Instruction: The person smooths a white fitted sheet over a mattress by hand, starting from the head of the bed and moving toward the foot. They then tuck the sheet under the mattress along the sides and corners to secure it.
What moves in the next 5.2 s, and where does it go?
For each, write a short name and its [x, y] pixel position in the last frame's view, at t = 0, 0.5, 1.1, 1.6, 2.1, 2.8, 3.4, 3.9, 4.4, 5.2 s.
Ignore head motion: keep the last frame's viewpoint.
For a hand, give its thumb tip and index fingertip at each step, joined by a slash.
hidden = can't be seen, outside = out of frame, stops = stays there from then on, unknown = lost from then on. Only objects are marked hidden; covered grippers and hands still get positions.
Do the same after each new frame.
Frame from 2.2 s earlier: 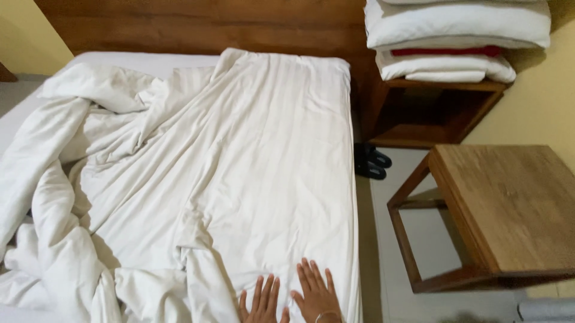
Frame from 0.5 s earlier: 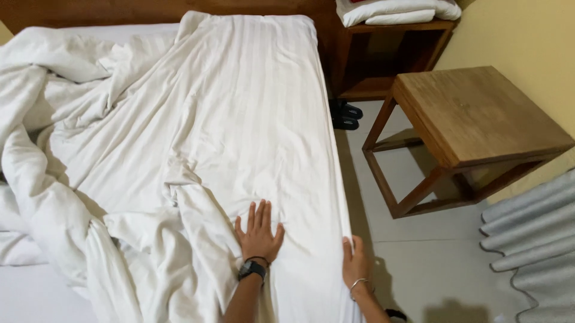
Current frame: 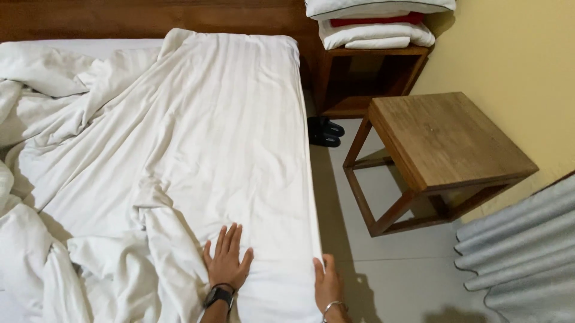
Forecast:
white striped duvet: [162, 175] [155, 171] [152, 178] [152, 178] [151, 184] [145, 186] [133, 178] [144, 168] stops
left hand: [250, 250]/[239, 226] [252, 240]/[242, 221] [162, 255]/[154, 232] [109, 262]/[105, 253] outside outside [174, 321]/[198, 286] [228, 239]/[216, 221] [227, 237]/[211, 218] [226, 240]/[209, 221]
right hand: [316, 260]/[318, 260] [316, 264]/[324, 255] [302, 262]/[295, 245] [216, 288]/[225, 262] [218, 290]/[228, 262] outside [233, 272]/[228, 267] [279, 237]/[294, 222] [233, 217]/[241, 199] [233, 206]/[233, 192]

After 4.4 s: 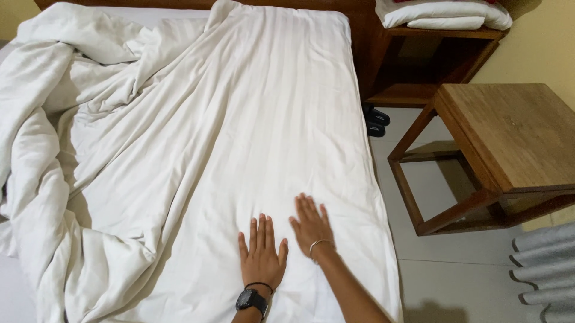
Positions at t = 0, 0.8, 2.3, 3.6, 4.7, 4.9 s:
left hand: [284, 241]/[268, 218] [283, 245]/[265, 222] [325, 223]/[320, 203] [188, 264]/[167, 246] [286, 242]/[263, 224] [292, 229]/[281, 207]
right hand: [291, 218]/[299, 197] [290, 205]/[289, 188] [308, 251]/[323, 226] [345, 254]/[363, 235] [353, 246]/[367, 229] [313, 240]/[313, 216]

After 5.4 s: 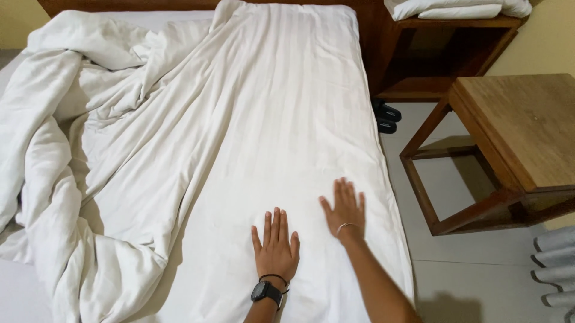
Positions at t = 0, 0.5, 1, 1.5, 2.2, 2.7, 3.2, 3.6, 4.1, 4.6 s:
white striped duvet: [207, 145] [205, 147] [205, 155] [210, 140] [211, 142] [214, 148] [219, 136] [231, 125] [236, 126] [229, 132]
left hand: [295, 234]/[281, 212] [294, 228]/[281, 206] [293, 235]/[279, 212] [295, 224]/[278, 202] [295, 222]/[278, 201] [296, 235]/[278, 214] [317, 175]/[301, 159] [396, 176]/[386, 156] [341, 160]/[337, 143] [251, 166]/[237, 153]
right hand: [322, 197]/[338, 180] [375, 249]/[402, 241] [311, 270]/[317, 245] [300, 205]/[302, 186] [365, 202]/[387, 190] [371, 228]/[368, 198] [326, 243]/[335, 218] [329, 254]/[333, 223] [328, 247]/[338, 221] [328, 251]/[337, 226]

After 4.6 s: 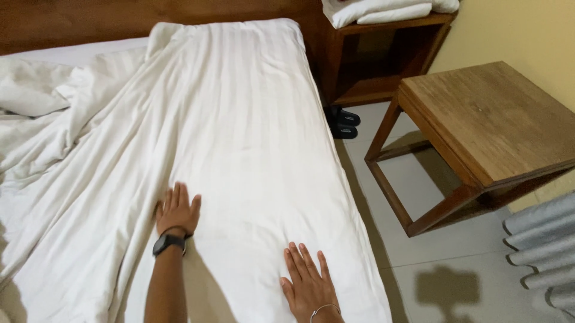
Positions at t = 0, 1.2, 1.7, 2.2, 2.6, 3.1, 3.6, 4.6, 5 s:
white striped duvet: [162, 169] [143, 210] [143, 206] [153, 192] [146, 198] [134, 206] [136, 204] [142, 198] [146, 200]
left hand: [199, 197]/[183, 184] [277, 300]/[269, 271] [258, 292]/[231, 270] [258, 291]/[232, 271] [256, 289]/[229, 270] [255, 288]/[228, 268] [254, 290]/[229, 269] [255, 289]/[228, 269] [259, 291]/[233, 270]
right hand: [282, 280]/[287, 251] [280, 306]/[282, 276] [341, 271]/[364, 251] [255, 258]/[260, 231] [316, 230]/[332, 211] [280, 279]/[278, 250] [324, 268]/[345, 244] [322, 245]/[332, 222] [242, 269]/[239, 244]

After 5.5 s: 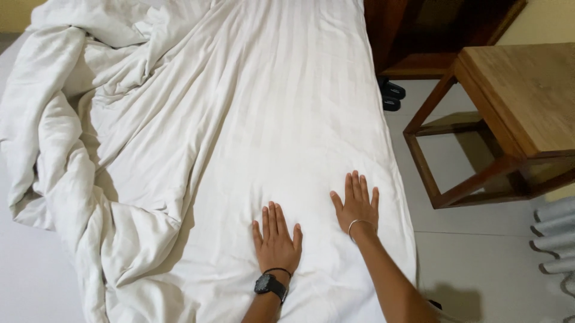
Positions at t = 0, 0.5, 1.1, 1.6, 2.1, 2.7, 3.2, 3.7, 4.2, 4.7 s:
white striped duvet: [211, 130] [212, 123] [211, 119] [211, 119] [213, 118] [208, 127] [212, 132] stops
left hand: [298, 227]/[275, 206] [326, 208]/[320, 187] [275, 156]/[265, 142] [305, 186]/[296, 167] [290, 159]/[281, 147] [263, 183]/[252, 170] [295, 226]/[280, 205] [294, 229]/[282, 208] [297, 232]/[290, 207] [299, 269]/[292, 242]
right hand: [334, 194]/[350, 176] [338, 200]/[357, 188] [339, 203]/[357, 189] [339, 204]/[358, 189] [305, 177]/[310, 160] [362, 195]/[375, 184] [350, 222]/[359, 204] [343, 222]/[355, 203] [321, 249]/[327, 223] [316, 266]/[325, 239]

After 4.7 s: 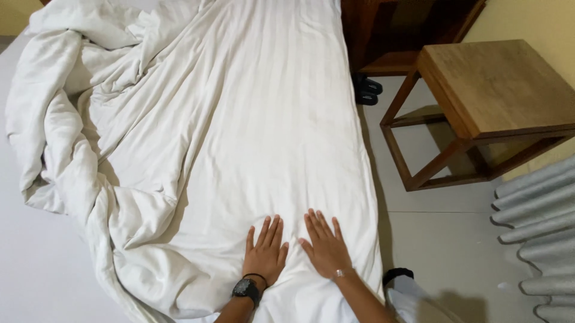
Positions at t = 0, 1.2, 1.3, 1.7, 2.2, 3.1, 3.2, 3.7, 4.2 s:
white striped duvet: [202, 126] [223, 133] [224, 133] [223, 135] [212, 135] [196, 135] [190, 138] [189, 123] [186, 124]
left hand: [286, 244]/[279, 219] [286, 244]/[280, 221] [286, 244]/[280, 221] [286, 243]/[280, 220] [279, 265]/[279, 242] [265, 305]/[260, 270] [265, 302]/[259, 267] [244, 319]/[233, 283] outside/[239, 295]
right hand: [301, 239]/[308, 214] [312, 258]/[316, 234] [312, 258]/[317, 234] [311, 262]/[318, 238] [300, 281]/[308, 252] [274, 301]/[288, 264] [274, 298]/[287, 263] outside/[266, 282] outside/[278, 311]

